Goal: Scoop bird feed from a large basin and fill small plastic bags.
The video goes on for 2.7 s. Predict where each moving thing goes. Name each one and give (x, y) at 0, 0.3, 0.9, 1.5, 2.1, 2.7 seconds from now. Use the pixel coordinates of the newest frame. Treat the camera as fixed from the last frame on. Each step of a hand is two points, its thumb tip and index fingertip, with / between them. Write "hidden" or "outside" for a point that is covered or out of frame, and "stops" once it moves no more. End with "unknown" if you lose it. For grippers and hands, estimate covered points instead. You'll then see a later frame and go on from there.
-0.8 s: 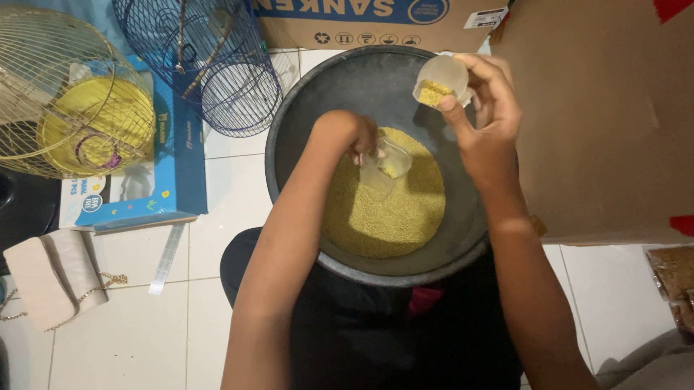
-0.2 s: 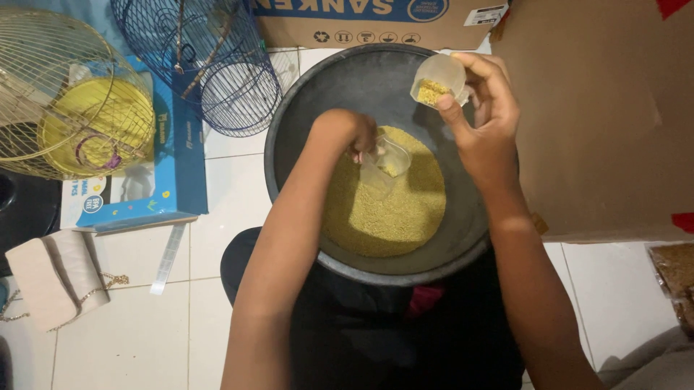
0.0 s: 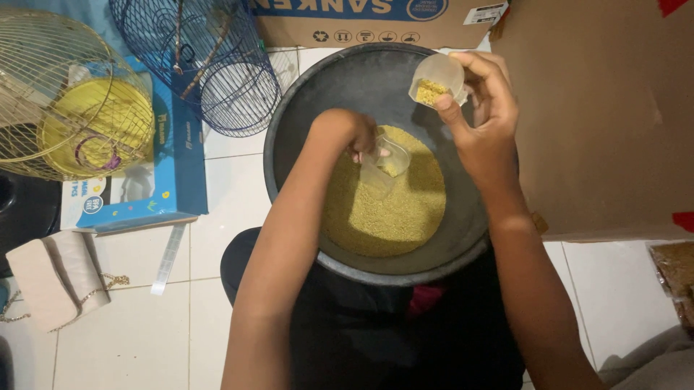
small translucent plastic feed cup: (437, 81) (440, 80) (442, 80) (425, 92) stops
left hand: (386, 160)/(362, 162) (380, 159)/(362, 162) (383, 156)/(363, 161) (381, 152)/(361, 160) (385, 151)/(360, 160) (372, 150)/(364, 153)
right hand: (439, 93)/(451, 57) (444, 93)/(456, 55) (443, 93)/(457, 55) (426, 96)/(434, 72) (424, 98)/(443, 61) (424, 98)/(434, 70)

